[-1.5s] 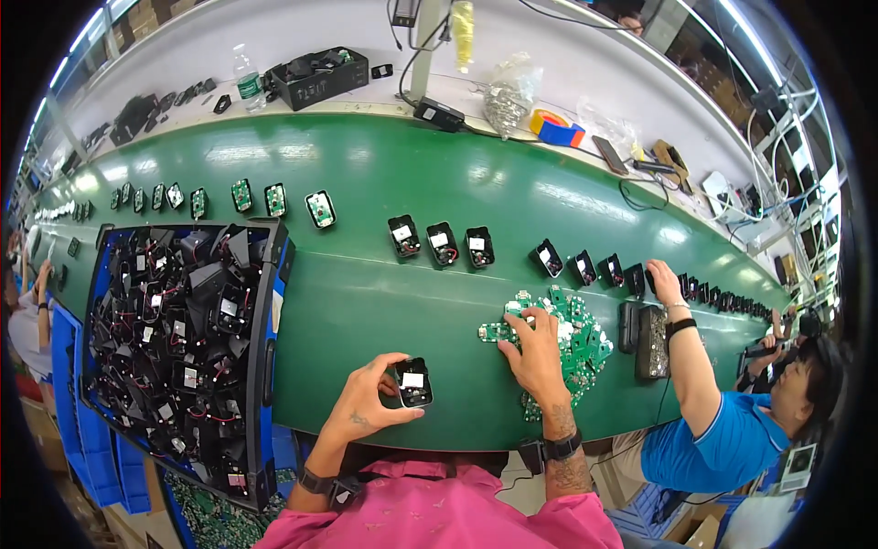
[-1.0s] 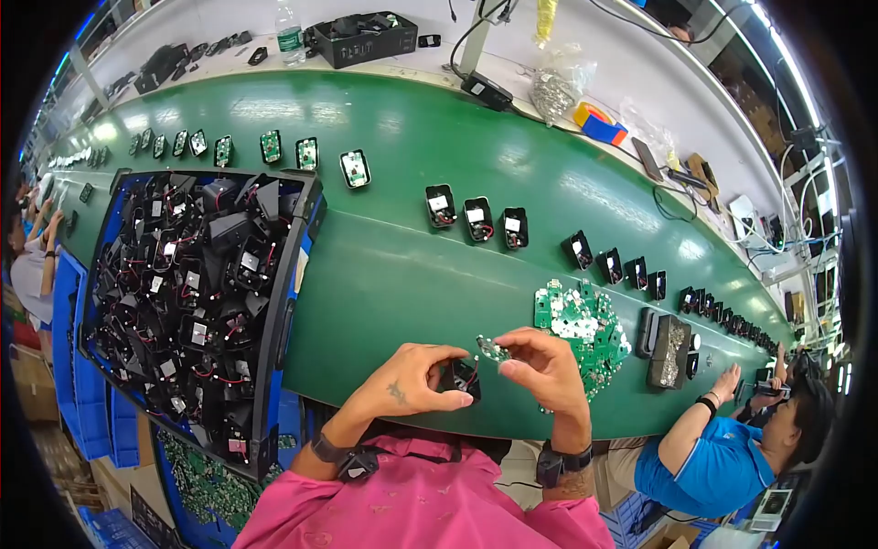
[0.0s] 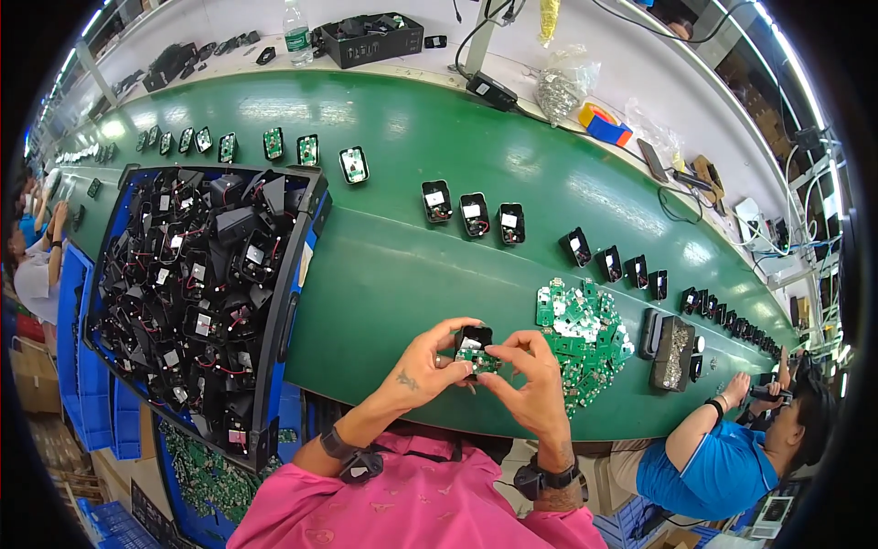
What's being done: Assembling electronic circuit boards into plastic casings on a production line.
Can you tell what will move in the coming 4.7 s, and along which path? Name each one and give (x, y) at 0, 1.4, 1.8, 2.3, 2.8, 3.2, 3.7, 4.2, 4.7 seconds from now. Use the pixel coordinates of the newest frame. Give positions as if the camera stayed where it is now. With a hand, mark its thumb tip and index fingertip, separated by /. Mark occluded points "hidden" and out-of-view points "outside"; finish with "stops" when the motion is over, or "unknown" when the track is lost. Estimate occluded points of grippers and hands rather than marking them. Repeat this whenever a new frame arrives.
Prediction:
black plastic casing: (473, 346) (482, 356) (479, 361) (479, 364) (473, 357) (473, 342) (481, 343) stops
green circuit board: (477, 357) (488, 373) (479, 377) (482, 379) (480, 368) (478, 356) (488, 364) (479, 354) (481, 343)
left hand: (471, 369)/(479, 324) (466, 382)/(498, 341) (466, 385)/(498, 337) (466, 388)/(496, 339) (463, 378)/(486, 333) (473, 374)/(477, 317) (476, 368)/(482, 320) (463, 351)/(484, 313) (471, 351)/(483, 320)
right hand: (486, 376)/(492, 349) (492, 387)/(495, 388) (486, 388)/(490, 386) (489, 389)/(491, 390) (480, 376)/(483, 381) (489, 361)/(490, 359) (498, 359)/(498, 381) (488, 345)/(493, 356) (487, 342)/(494, 341)

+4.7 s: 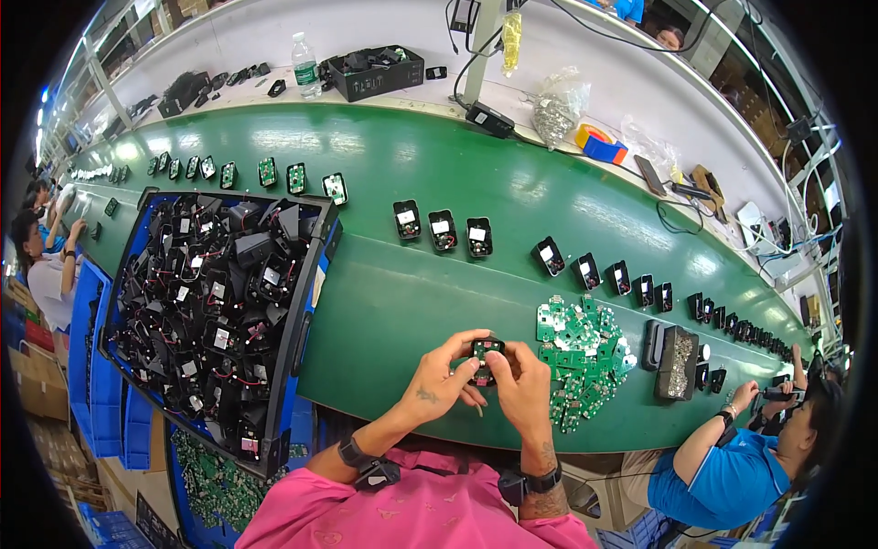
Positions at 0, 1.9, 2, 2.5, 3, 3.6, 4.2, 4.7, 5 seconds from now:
black plastic casing: (486, 361) (367, 197) stops
green circuit board: (484, 357) (367, 195) stops
black plastic casing: (406, 220) (491, 386) (483, 383) (481, 378) (497, 392) (497, 389) (497, 389) (481, 401) (472, 397)
green circuit board: hidden hidden hidden (588, 427) (517, 416) (505, 413) (521, 410) (535, 398) (509, 393)
left hand: (475, 364)/(486, 335) (473, 382)/(478, 365) (471, 378)/(475, 361) (473, 370)/(483, 357) (491, 381)/(504, 372) (492, 380)/(501, 368) (491, 380)/(502, 368) (486, 391)/(498, 381) (470, 382)/(493, 379)
right hand: (490, 355)/(498, 354) (489, 411)/(504, 406) (501, 411)/(517, 406) (565, 430)/(588, 422) (500, 432)/(528, 409) (492, 432)/(516, 406) (500, 431)/(522, 401) (508, 411)/(524, 388) (497, 406)/(509, 371)

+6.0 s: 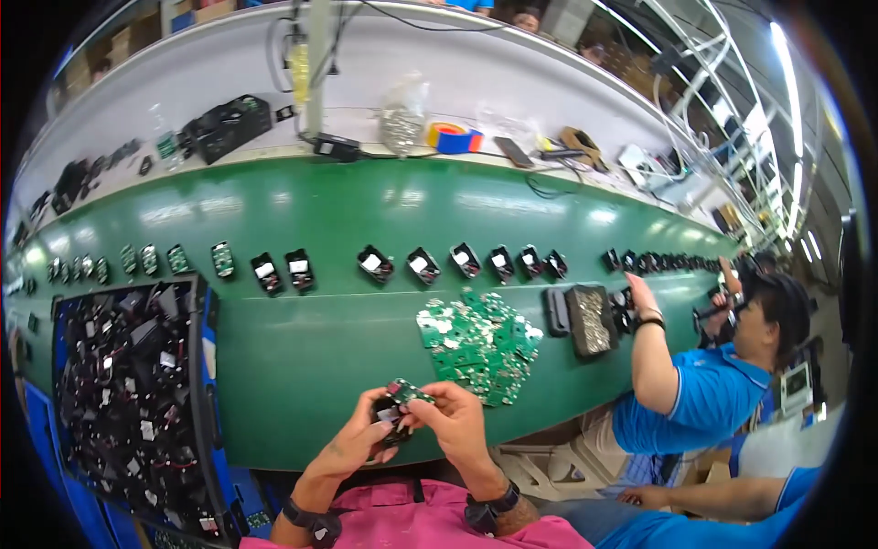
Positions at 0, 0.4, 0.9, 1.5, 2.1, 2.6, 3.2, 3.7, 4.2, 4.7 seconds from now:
black plastic casing: (390, 419) (385, 405) (392, 409) (394, 403) (386, 401) (389, 407) (379, 399) (374, 398) (382, 395) (387, 390)
green circuit board: (409, 395) (441, 385) (404, 412) (392, 414) (389, 416) (392, 420) (380, 411) (375, 406) (398, 413) (393, 402)
left hand: (390, 422)/(389, 391) (385, 406)/(388, 379) (389, 422)/(397, 386) (398, 422)/(396, 389) (387, 425)/(381, 381) (387, 432)/(389, 389) (383, 419)/(382, 382) (392, 424)/(381, 375) (393, 409)/(394, 375) (381, 407)/(373, 359)
right hand: (413, 403)/(412, 393) (457, 377)/(453, 374) (420, 407)/(420, 397) (403, 413)/(397, 407) (403, 421)/(406, 419) (404, 428)/(407, 427) (393, 415)/(395, 414) (391, 400)/(390, 402) (405, 396)/(409, 409) (398, 396)/(407, 404)

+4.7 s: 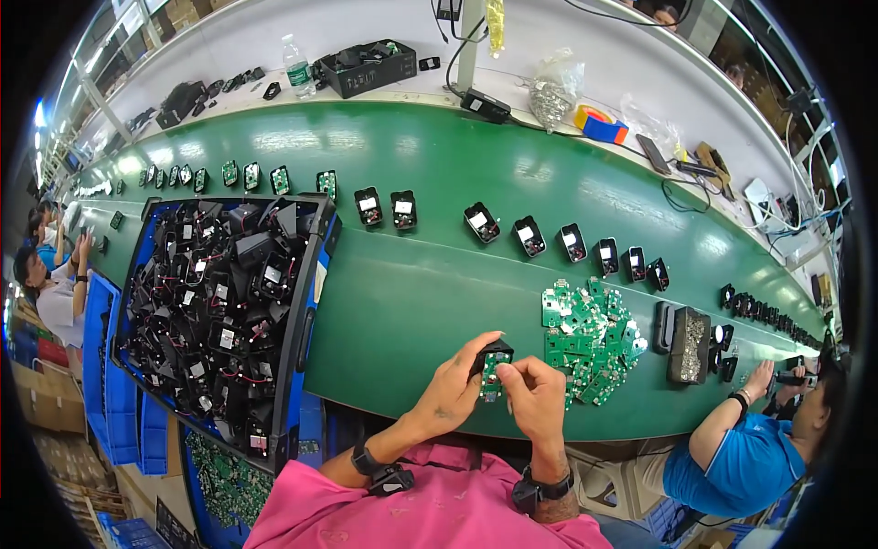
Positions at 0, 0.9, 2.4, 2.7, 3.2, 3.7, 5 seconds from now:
black plastic casing: (492, 360) (481, 365) (419, 302) (439, 194) (431, 194) (428, 193) (406, 193)
green circuit board: (494, 373) (479, 361) (419, 301) (439, 193) (430, 193) (427, 192) (406, 191)
pair of black plastic casings: (386, 209) (386, 209) (386, 209) (386, 209) (376, 202) (392, 199) (132, 336)
left hand: (480, 375)/(490, 326) (471, 373)/(485, 339) (413, 296)/(419, 279) (410, 221)/(388, 190) (400, 210)/(388, 188) (410, 208)/(389, 189) (143, 329)/(127, 331)
right hand: (500, 368)/(505, 379) (489, 360)/(499, 365) (425, 331)/(419, 271) (446, 217)/(443, 176) (436, 219)/(434, 178) (431, 217)/(432, 173) unknown

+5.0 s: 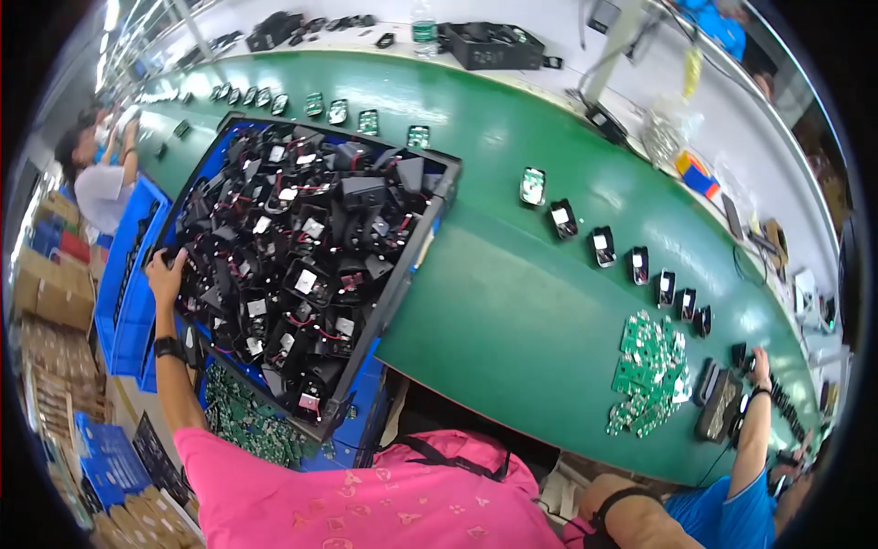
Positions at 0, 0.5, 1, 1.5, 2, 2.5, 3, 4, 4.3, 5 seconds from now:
black plastic casing: (562, 218) (562, 220) (497, 365) (535, 384) (581, 424) (575, 395) (573, 396) (576, 400) (579, 402) (576, 394)
green circuit board: hidden hidden hidden (621, 412) (604, 412) (598, 396) (577, 412) (580, 416) (575, 412) (569, 405)
left hand: (183, 252)/(164, 250) (184, 280)/(155, 260) (491, 365)/(490, 329) (531, 369)/(536, 359) (580, 407)/(587, 404) (570, 372)/(584, 378) (569, 379)/(579, 382) (574, 379)/(583, 379) (575, 394)/(584, 377) (564, 409)/(580, 369)

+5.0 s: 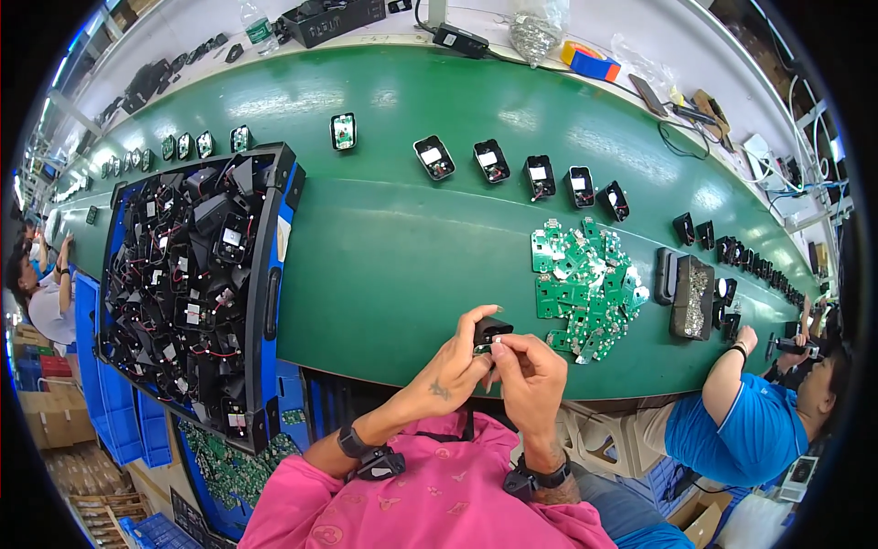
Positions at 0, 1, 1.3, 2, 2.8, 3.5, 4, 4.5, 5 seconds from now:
black plastic casing: (491, 334) (486, 338) (490, 339) (453, 314) (458, 322) (484, 335) (482, 333) (483, 334) (484, 324)
green circuit board: (484, 349) (478, 358) (483, 358) (456, 331) (473, 335) hidden hidden hidden (497, 335)
left hand: (485, 353)/(490, 305) (475, 367)/(486, 310) (475, 368)/(489, 311) (448, 340)/(454, 288) (457, 350)/(458, 291) (475, 371)/(492, 313) (467, 361)/(489, 311) (466, 366)/(493, 315) (479, 349)/(486, 295)
right hand: (497, 348)/(495, 342) (491, 372)/(498, 371) (492, 368)/(500, 369) (494, 335)/(495, 335) (482, 340)/(476, 338) (504, 354)/(504, 315) (501, 353)/(500, 347) (496, 355)/(502, 357) (521, 333)/(518, 326)

